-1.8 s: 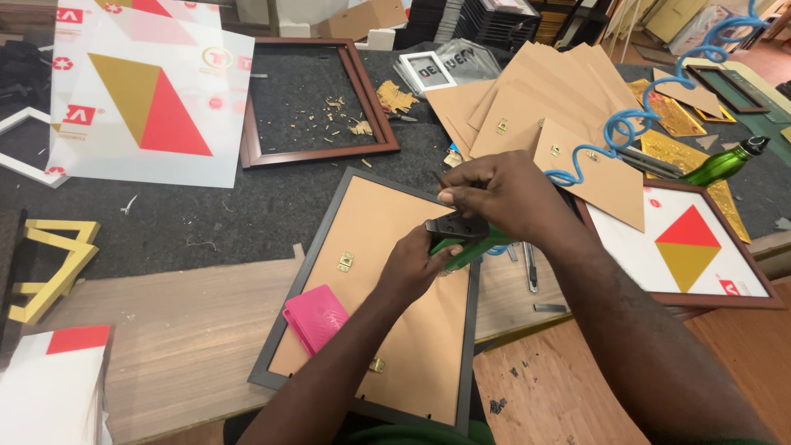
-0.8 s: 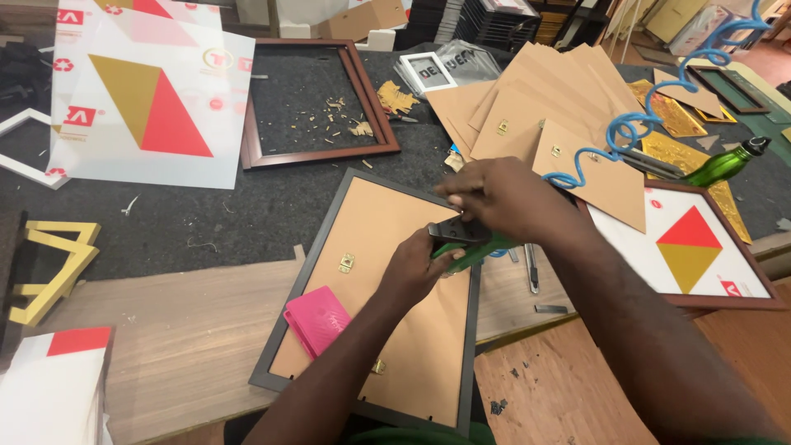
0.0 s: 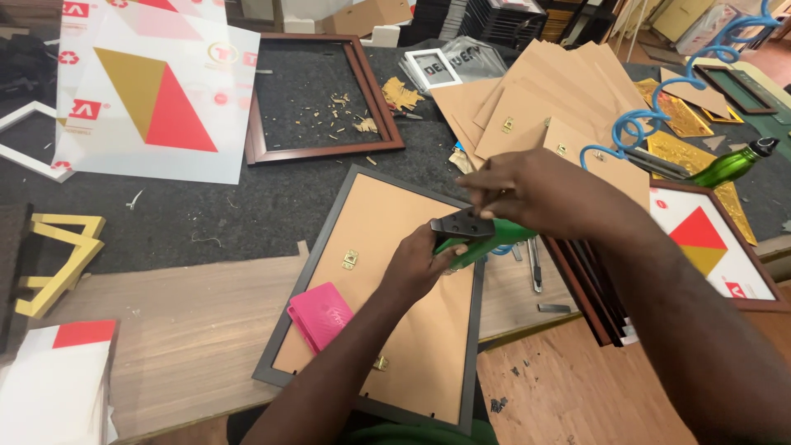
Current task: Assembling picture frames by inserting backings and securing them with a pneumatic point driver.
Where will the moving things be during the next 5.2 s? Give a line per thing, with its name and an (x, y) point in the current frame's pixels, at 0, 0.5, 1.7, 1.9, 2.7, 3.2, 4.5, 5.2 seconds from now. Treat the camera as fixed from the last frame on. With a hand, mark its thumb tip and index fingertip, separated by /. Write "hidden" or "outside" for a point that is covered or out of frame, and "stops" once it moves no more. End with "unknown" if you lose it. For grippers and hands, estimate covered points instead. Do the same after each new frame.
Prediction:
green pneumatic point driver: (480, 236) (481, 234) (482, 237) (483, 237) (483, 237) (482, 235) (450, 243) (456, 249)
small thin hex key: (472, 204) (484, 205) (459, 213) (460, 211) (457, 206) (456, 207) hidden hidden
right hand: (489, 209)/(459, 186) (493, 206)/(489, 195) (459, 199)/(462, 193) (460, 197)/(465, 192) (463, 208)/(461, 201) (463, 208)/(458, 205) (458, 229)/(446, 188) (489, 275)/(463, 259)

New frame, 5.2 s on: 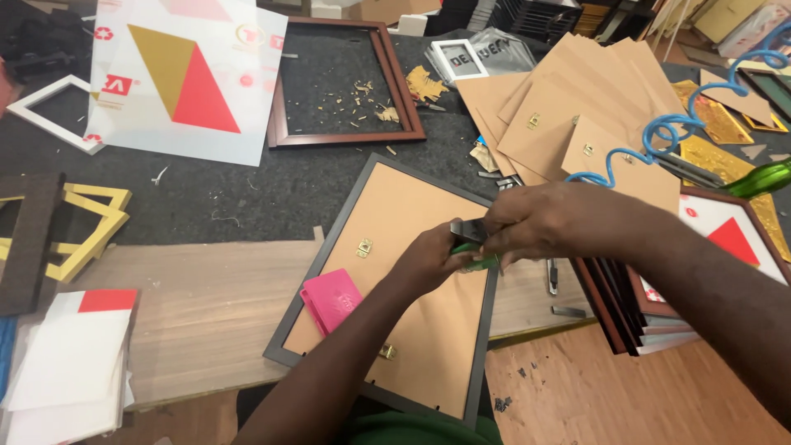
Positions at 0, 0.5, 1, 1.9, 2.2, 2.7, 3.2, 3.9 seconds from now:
green pneumatic point driver: (473, 245) (476, 257) (484, 256) (484, 235) (486, 232) (489, 195) (502, 206) (497, 206)
small thin hex key: hidden hidden hidden (192, 335) (253, 317) hidden hidden hidden
blue coiled air hose: (665, 131) (665, 131) (665, 131) (462, 281) (464, 254) (530, 222) (546, 223) (539, 223)
left hand: (474, 254)/(473, 237) (473, 245)/(470, 232) (474, 249)/(473, 233) (456, 253)/(456, 230) (469, 261)/(458, 242) (478, 211)/(475, 206) (488, 221)/(486, 212) (485, 221)/(482, 214)
right hand: (507, 272)/(481, 254) (465, 248)/(470, 224) (480, 233)/(471, 215) (215, 320)/(212, 326) (282, 319)/(278, 313) (372, 390)/(349, 364) (341, 378)/(330, 375) (383, 353)/(374, 341)

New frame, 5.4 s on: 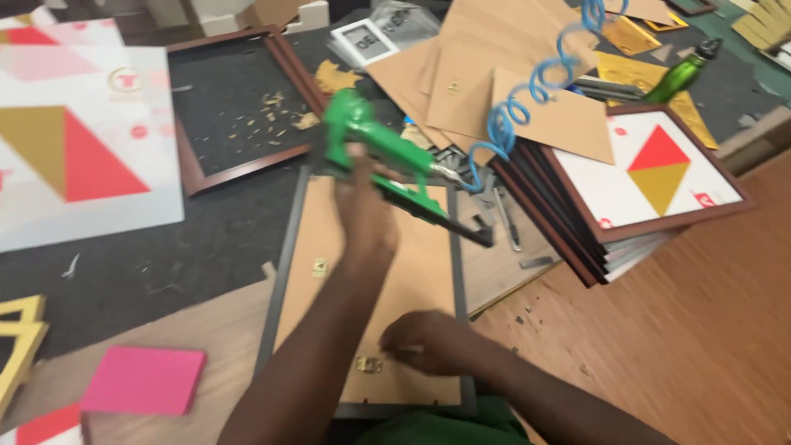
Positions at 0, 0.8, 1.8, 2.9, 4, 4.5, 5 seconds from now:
green pneumatic point driver: (386, 161) (298, 263) (362, 279) (371, 277) (357, 225) (353, 249) (367, 253)
strip of metal framing points: hidden (485, 173) (392, 248) (459, 349) (387, 241) (353, 254) (361, 252)
blue coiled air hose: (531, 93) (527, 78) (515, 131) (531, 187) (557, 97) (547, 98) (551, 113)
left hand: (353, 150)/(364, 152) (208, 287)/(253, 266) (255, 320)/(314, 276) (277, 306)/(312, 280) (265, 222)/(332, 213) (261, 266)/(311, 240) (272, 267)/(315, 244)
right hand: (398, 354)/(395, 351) (487, 180)/(493, 168) (422, 223)/(415, 210) (446, 322)/(430, 297) (434, 232)/(438, 219) (366, 253)/(361, 243) (384, 245)/(382, 236)

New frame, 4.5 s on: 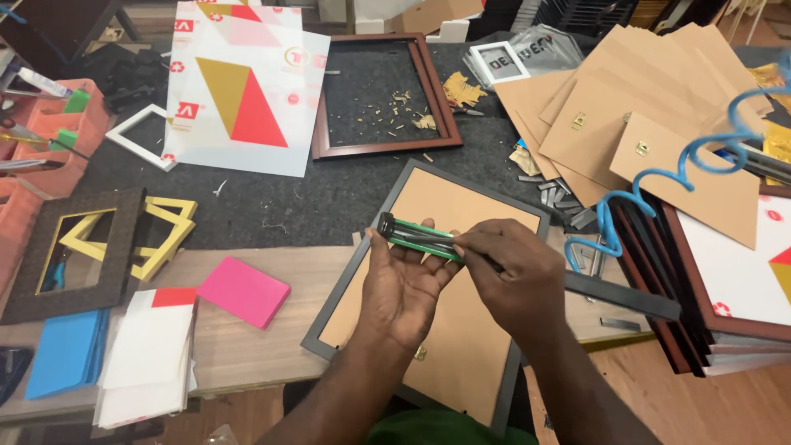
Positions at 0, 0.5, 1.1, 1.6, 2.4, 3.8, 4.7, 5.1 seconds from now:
green pneumatic point driver: (447, 245) (458, 253) (467, 272) (435, 250) (422, 246) (431, 266) (422, 262) (422, 263)
strip of metal framing points: (451, 245) (456, 247) (657, 237) (617, 265) (584, 252) hidden hidden hidden
strip of metal framing points: hidden hidden hidden hidden (590, 226) (426, 260) (412, 255) (411, 258)
blue coiled air hose: (698, 155) (699, 171) (711, 175) (682, 160) (679, 150) (644, 208) (637, 198) (643, 199)
left hand: (369, 232)/(414, 225) (375, 236)/(415, 230) (381, 244)/(415, 244) (346, 231)/(383, 228) (326, 232)/(374, 228) (372, 259)/(408, 248) stops
right hand: (463, 248)/(463, 237) (480, 248)/(480, 239) (694, 247)/(695, 234) (639, 272)/(639, 266) (601, 236)/(600, 228) (442, 266)/(438, 256) stops

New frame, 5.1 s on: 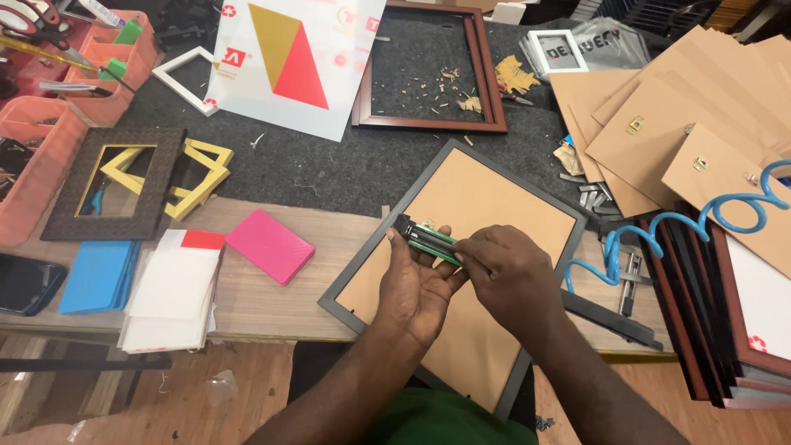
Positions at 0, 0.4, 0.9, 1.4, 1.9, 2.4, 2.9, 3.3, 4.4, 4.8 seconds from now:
green pneumatic point driver: (445, 248) (438, 247) (477, 262) (486, 271) (477, 268) (506, 258) (493, 253) (379, 272) (409, 223) (409, 211)
blue coiled air hose: (707, 216) (703, 217) (718, 214) (741, 244) (739, 241) (738, 219) (659, 192) (539, 167) (539, 105) (556, 102)
left hand: (390, 234)/(431, 230) (388, 235)/(428, 229) (386, 226)/(428, 222) (418, 230)/(471, 245) (406, 227)/(471, 250) (402, 228)/(478, 234) (377, 267)/(386, 279) (333, 297)/(326, 280) (333, 293)/(330, 276) (333, 290)/(328, 273)
right hand: (463, 254)/(460, 246) (454, 259)/(445, 249) (632, 314)/(624, 337) (535, 316)/(525, 316) (515, 313)/(531, 319) (494, 317)/(513, 275) (487, 261)/(493, 248) (379, 287)/(388, 271) (407, 234)/(418, 219) (413, 220)/(425, 202)

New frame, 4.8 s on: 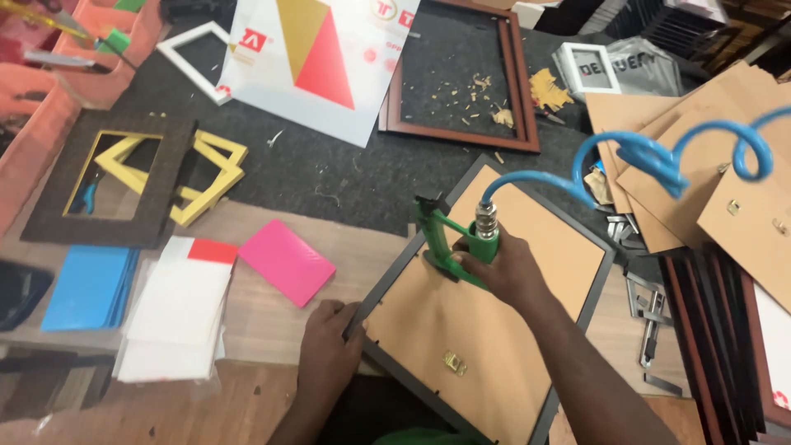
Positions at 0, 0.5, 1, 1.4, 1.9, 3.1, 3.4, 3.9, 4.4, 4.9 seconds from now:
green pneumatic point driver: (455, 245) (484, 198) (519, 164) (563, 210) (642, 380) (578, 341) (453, 339) (407, 336) (416, 255) (416, 190)
black picture frame with brown backing: (484, 303) (484, 303) (479, 299) (489, 301) (483, 309) (510, 329) (519, 327) (502, 316) (491, 302) (488, 302)
blue coiled air hose: (643, 155) (668, 135) (701, 83) (768, 131) outside outside (670, 251) (621, 228) (601, 156) (588, 97)
left hand: (364, 324)/(359, 304) (362, 324)/(358, 304) (357, 335)/(357, 311) (360, 318)/(360, 306) (460, 218)/(433, 199) (465, 395)/(482, 415) (416, 393)/(412, 386) (366, 371)/(362, 349) (364, 366)/(358, 343) (363, 363)/(356, 342)
right hand: (459, 256)/(472, 236) (487, 213)/(501, 200) (521, 168)/(535, 146) (562, 215)/(578, 208) (643, 379)/(652, 371) (586, 348)/(584, 331) (471, 358)/(471, 326) (424, 358)/(423, 331) (429, 273)/(431, 254) (430, 204)/(433, 185)

